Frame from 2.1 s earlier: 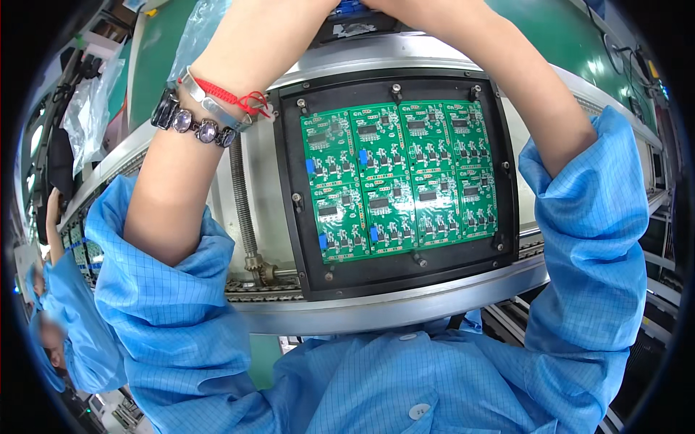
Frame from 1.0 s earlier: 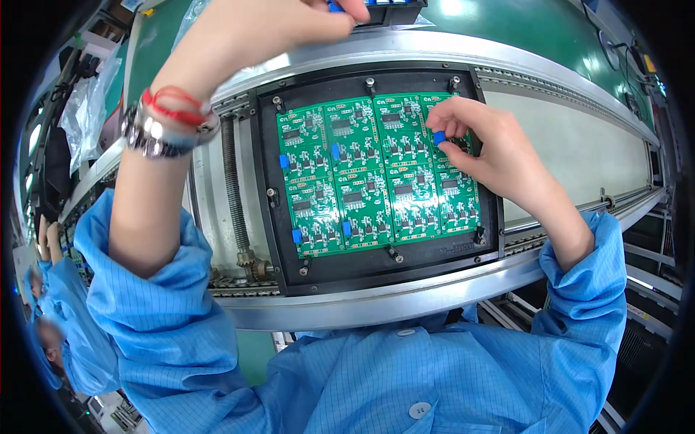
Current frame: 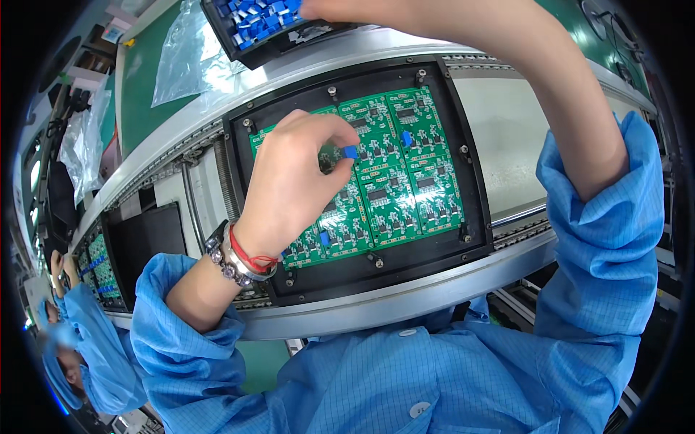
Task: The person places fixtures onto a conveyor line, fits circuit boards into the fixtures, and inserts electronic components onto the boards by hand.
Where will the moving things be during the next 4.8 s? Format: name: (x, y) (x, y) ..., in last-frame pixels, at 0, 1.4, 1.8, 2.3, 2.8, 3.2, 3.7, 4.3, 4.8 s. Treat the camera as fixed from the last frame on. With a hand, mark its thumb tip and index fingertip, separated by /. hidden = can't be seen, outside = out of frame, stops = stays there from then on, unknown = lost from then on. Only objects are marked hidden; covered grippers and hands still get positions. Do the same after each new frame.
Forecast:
small blue component: hidden hidden (413, 98) (424, 154) (430, 197) (424, 203) (421, 202) (418, 201) (416, 200)
small blue component: hidden hidden hidden hidden (357, 146) (364, 224) (366, 220) (364, 222) (372, 213)
left hand: (340, 162)/(349, 145) (275, 26)/(304, 12) (299, 44)/(305, 36) (288, 16)/(297, 10) (338, 156)/(364, 138) (356, 231)/(363, 219) (359, 230)/(364, 211) (357, 234)/(369, 212) (358, 232)/(372, 213)
right hand: outside outside (410, 106)/(401, 101) (438, 207)/(431, 203) (436, 206)/(429, 193) (430, 208)/(424, 202) (427, 213)/(420, 203) (429, 212)/(416, 205) (425, 213)/(413, 207)

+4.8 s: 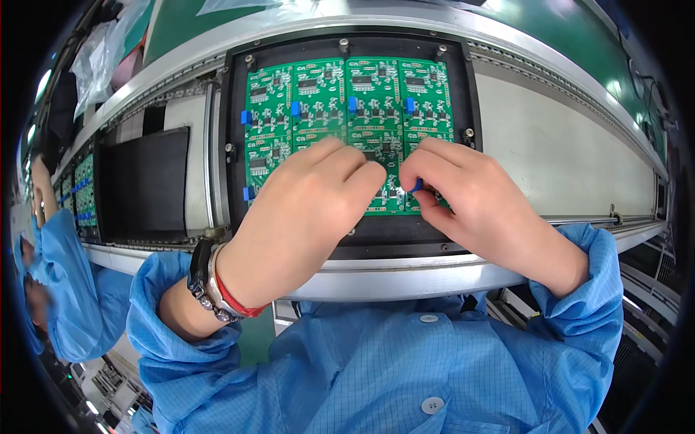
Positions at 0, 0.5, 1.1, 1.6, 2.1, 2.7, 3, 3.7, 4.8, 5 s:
black fixture tray: hidden hidden outside outside outside hidden hidden (601, 196) (565, 155) (565, 155)
small blue component: (416, 186) (428, 169) (440, 152) hidden hidden hidden hidden hidden hidden hidden
left hand: (345, 201)/(367, 181) (337, 176)/(365, 141) (182, 290)/(169, 275) outside outside unknown
right hand: (425, 199)/(414, 186) (445, 196)/(438, 182) (477, 124)/(483, 120) (489, 96)/(473, 101) (490, 92)/(471, 94) unknown

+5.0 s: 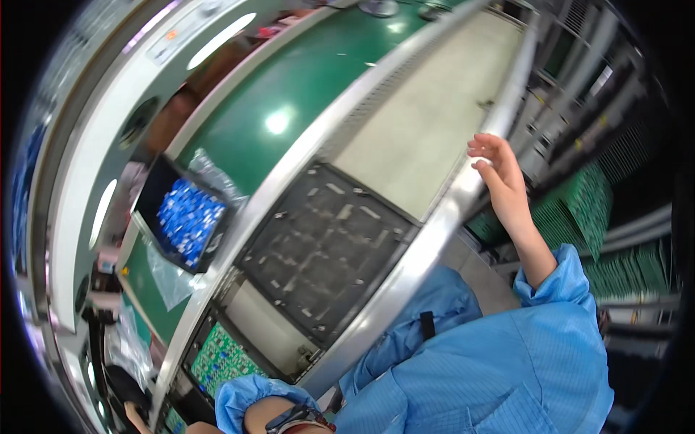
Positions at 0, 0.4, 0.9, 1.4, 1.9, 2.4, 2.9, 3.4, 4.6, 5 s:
green circuit board panel: hidden (589, 203) (586, 197) (588, 203) (593, 212) (584, 239) (391, 309) (345, 228) (311, 246) (313, 247)
right hand: (477, 164)/(475, 137) (579, 235)/(571, 229) (584, 233)/(576, 227) (589, 235)/(581, 229) (589, 257)/(581, 248) (566, 297)/(553, 289) (478, 230)/(445, 208) (373, 182)/(356, 156) (354, 218)/(321, 199) (364, 243)/(326, 220)

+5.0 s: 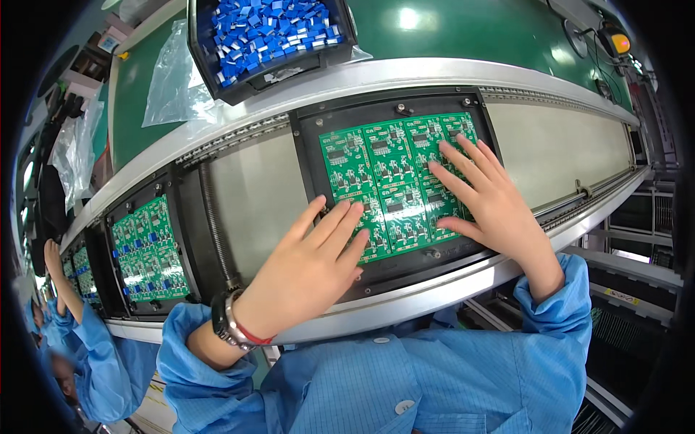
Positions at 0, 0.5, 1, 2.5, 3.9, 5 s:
green circuit board panel: (402, 187) (402, 188) (401, 167) stops
small blue component: hidden hidden hidden hidden (341, 136) (336, 157)
left hand: (350, 271)/(361, 239) (335, 275)/(343, 262) (326, 204)/(346, 181) (324, 225)/(311, 153) (334, 135)/(327, 139) (341, 166)/(346, 151)
right hand: (445, 224)/(434, 167) (431, 247)/(430, 242) (491, 248)/(492, 238) (449, 108)/(453, 104) (389, 149)/(388, 144) (393, 159)/(388, 149)

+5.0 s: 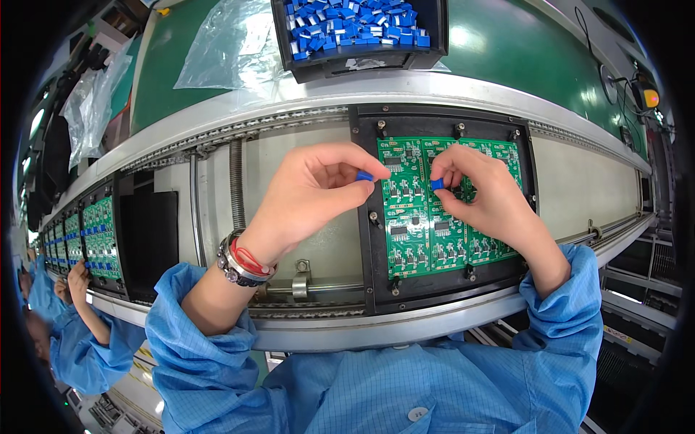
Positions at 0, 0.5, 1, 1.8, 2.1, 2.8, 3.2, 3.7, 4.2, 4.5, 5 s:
small blue component: (365, 177) (389, 185) (401, 186) (392, 195) (389, 194) (382, 191) stops
small blue component: hidden hidden hidden hidden hidden (447, 254) (440, 261) (433, 266) stops
small blue component: hidden hidden hidden hidden hidden hidden hidden (396, 204) (372, 268) (379, 275) (374, 272)
left hand: (370, 191)/(381, 171) (381, 193)/(391, 174) (387, 198)/(394, 180) (369, 203)/(373, 185) (370, 192)/(387, 164) (372, 18)/(368, 21) (392, 23)/(393, 20) (389, 188)/(389, 167) (369, 278)/(377, 256) (367, 279)/(382, 266) (359, 280)/(376, 265)
right hand: (442, 194)/(439, 179) (440, 195)/(436, 179) (409, 39)/(397, 25) (353, 24)/(351, 18) (454, 30)/(439, 25) (452, 262)/(451, 250) (444, 264)/(440, 256) (443, 268)/(434, 258) (402, 19)/(398, 14) (419, 27)/(410, 25) outside

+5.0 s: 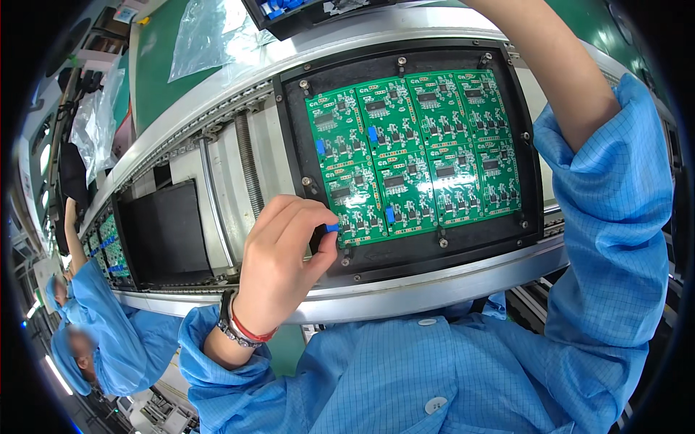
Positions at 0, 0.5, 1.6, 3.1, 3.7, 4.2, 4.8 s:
small blue component: (331, 228) hidden (307, 234) stops
small blue component: hidden hidden (465, 117) (457, 102) stops
small blue component: hidden hidden hidden hidden hidden outside (484, 128)
left hand: (325, 237)/(332, 221) (322, 248)/(335, 228) outside (393, 100)/(408, 86) (393, 121)/(400, 104) (383, 126)/(387, 101) (385, 124)/(393, 102)
right hand: outside outside (476, 127)/(459, 107) outside outside outside (499, 127)/(485, 112)

